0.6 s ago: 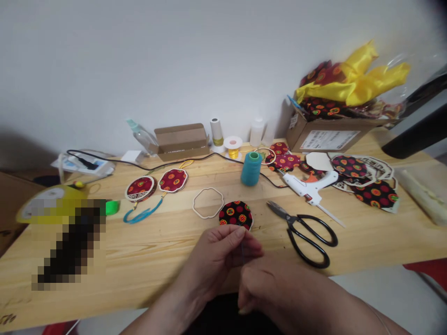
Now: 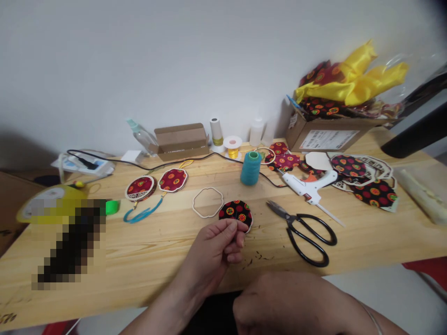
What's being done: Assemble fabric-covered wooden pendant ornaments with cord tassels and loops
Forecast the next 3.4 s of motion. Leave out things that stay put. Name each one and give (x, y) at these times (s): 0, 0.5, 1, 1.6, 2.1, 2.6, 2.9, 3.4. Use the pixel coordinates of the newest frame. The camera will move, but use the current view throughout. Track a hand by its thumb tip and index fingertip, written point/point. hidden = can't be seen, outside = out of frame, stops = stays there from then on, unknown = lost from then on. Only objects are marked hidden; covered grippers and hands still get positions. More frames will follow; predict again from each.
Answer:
black-handled scissors: (300, 227) (300, 227) (297, 226) (299, 224) (297, 256) (282, 252) (281, 250) (280, 248)
thin strand of thread: (241, 249) (242, 249) (239, 229) (241, 228) (240, 228) (244, 235) stops
left hand: (241, 223)/(245, 230) (243, 224)/(248, 230) (240, 223)/(246, 231) (241, 223)/(248, 232) (240, 224)/(247, 233) (248, 231)/(259, 234) stops
right hand: outside (256, 330)/outside (301, 232)/(293, 224) (308, 234)/(305, 222) (288, 271)/(299, 267) (269, 268)/(285, 263) (268, 267)/(288, 264) (270, 261)/(285, 262)

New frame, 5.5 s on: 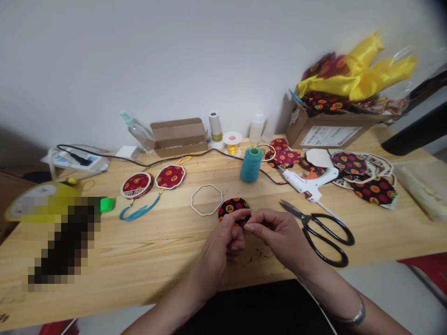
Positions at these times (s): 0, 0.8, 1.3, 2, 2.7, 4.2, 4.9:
thin strand of thread: (242, 225) (249, 224) (211, 213) (250, 203) (251, 198) (256, 205) (263, 204)
left hand: (230, 215)/(249, 213) (244, 229)/(247, 237) (205, 210)/(208, 210) (244, 197)/(249, 200) (249, 197)/(252, 207) (256, 205)/(257, 215) (260, 211)/(266, 217)
right hand: (246, 225)/(247, 232) (256, 217)/(253, 222) (256, 232)/(252, 235) (259, 206)/(258, 214) (253, 195)/(254, 203) (256, 204)/(250, 197) (266, 193)/(264, 199)

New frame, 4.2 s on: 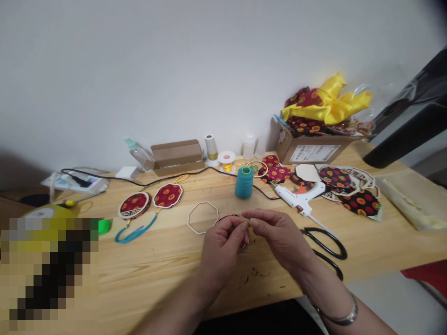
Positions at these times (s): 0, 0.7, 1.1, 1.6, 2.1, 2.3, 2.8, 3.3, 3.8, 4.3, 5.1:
black-handled scissors: (312, 239) (312, 239) (312, 239) (312, 239) (312, 239) (312, 239) (312, 239) (312, 239) (312, 239) (312, 239) (303, 244)
thin strand of thread: (249, 222) (255, 221) (255, 221) (252, 247) (252, 245) (252, 241) (249, 222) (238, 196) (236, 177) (239, 184) (231, 249)
left hand: (249, 222)/(250, 232) (253, 228)/(259, 234) (241, 223)/(244, 217) (256, 233)/(265, 249) (250, 206)/(252, 211) (250, 201)/(252, 205) (250, 198)/(251, 204) (242, 195)/(245, 201) (239, 194)/(241, 202) (228, 220)/(230, 233) (233, 244)/(237, 252)
right hand: (249, 222)/(243, 214) (257, 211)/(255, 216) (264, 207)/(268, 214) (260, 265)/(257, 276) (262, 278)/(260, 291) (263, 279)/(259, 290) (268, 256)/(256, 246) (269, 167)/(257, 186) (279, 124)/(261, 151) (321, 88)/(284, 122) (301, 237)/(292, 227)

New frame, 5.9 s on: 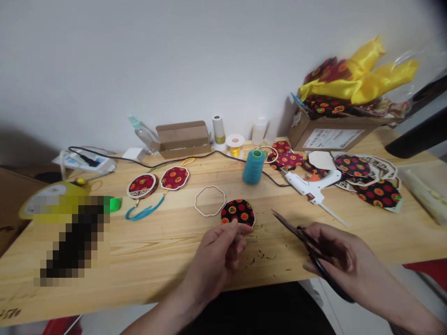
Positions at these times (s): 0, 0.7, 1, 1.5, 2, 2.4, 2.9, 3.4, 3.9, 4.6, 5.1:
black-handled scissors: (309, 248) (285, 232) (276, 231) (277, 231) (280, 224) (281, 224) (304, 219) (305, 214) stops
thin strand of thread: (240, 229) (254, 239) (247, 238) (246, 235) (252, 234) (254, 233) (249, 235) (253, 237) (252, 231) (272, 219) (245, 226)
left hand: (239, 220)/(252, 232) (220, 211)/(258, 216) (229, 215)/(260, 216) (234, 218)/(260, 217) (259, 238)/(257, 229) (257, 233)/(255, 245) (249, 231)/(249, 241) (251, 236)/(253, 249) (252, 237)/(253, 251) (251, 233)/(251, 246) (247, 225)/(244, 232)
right hand: (305, 253)/(306, 247) (257, 239)/(267, 233) (250, 238)/(264, 231) (251, 236)/(262, 230) (254, 230)/(266, 223) (254, 230)/(265, 223) (299, 222)/(304, 218) (272, 215)/(264, 214) (254, 221)/(258, 228) (291, 204)/(302, 218) (300, 245)/(290, 240)

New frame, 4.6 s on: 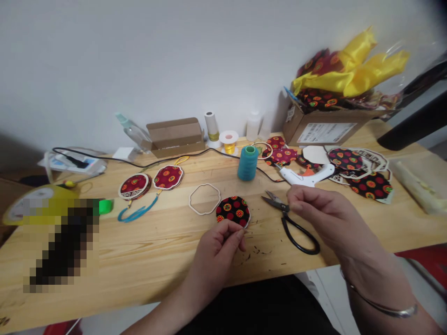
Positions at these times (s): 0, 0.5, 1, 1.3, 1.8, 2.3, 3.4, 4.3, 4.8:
black-handled scissors: (292, 217) (292, 217) (292, 218) (301, 243) (286, 267) (283, 263) (274, 252) (309, 223) (306, 219)
thin strand of thread: (265, 215) (239, 223) (236, 220) (234, 217) (232, 221) (234, 223) (239, 224) (223, 215) (227, 219)
left hand: (245, 230)/(245, 243) (240, 222)/(238, 229) (237, 220)/(236, 225) (235, 217)/(235, 221) (233, 220)/(233, 225) (233, 221)/(235, 227) (239, 223)/(241, 231) (225, 216)/(225, 218) (229, 218)/(228, 221)
right hand: (284, 200)/(295, 213) (294, 240)/(284, 235) (303, 230)/(296, 212) (287, 246)/(288, 233) (280, 276)/(275, 273) (272, 272)/(279, 272) (256, 260)/(272, 261) (311, 230)/(317, 230) (284, 220)/(276, 215)

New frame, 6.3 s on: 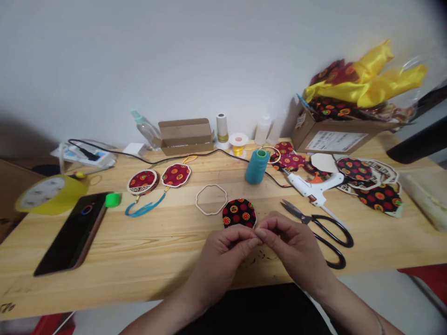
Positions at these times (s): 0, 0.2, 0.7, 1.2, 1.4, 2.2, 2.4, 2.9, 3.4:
black-handled scissors: (316, 227) (316, 227) (321, 220) (327, 222) stops
thin strand of thread: (257, 235) (244, 227) (236, 217) (246, 227) (247, 227) (241, 197) stops
left hand: (257, 237)/(263, 242) (245, 225)/(249, 229) (238, 218)/(242, 220) (246, 227)/(250, 231) (246, 227)/(251, 232) (244, 193)/(247, 205) (242, 195)/(248, 202) stops
right hand: (260, 228)/(259, 235) (290, 226)/(285, 219) (313, 229)/(307, 218) (256, 227)/(238, 208) (255, 225)/(242, 225) (251, 204)/(244, 203) (246, 210)/(241, 209) stops

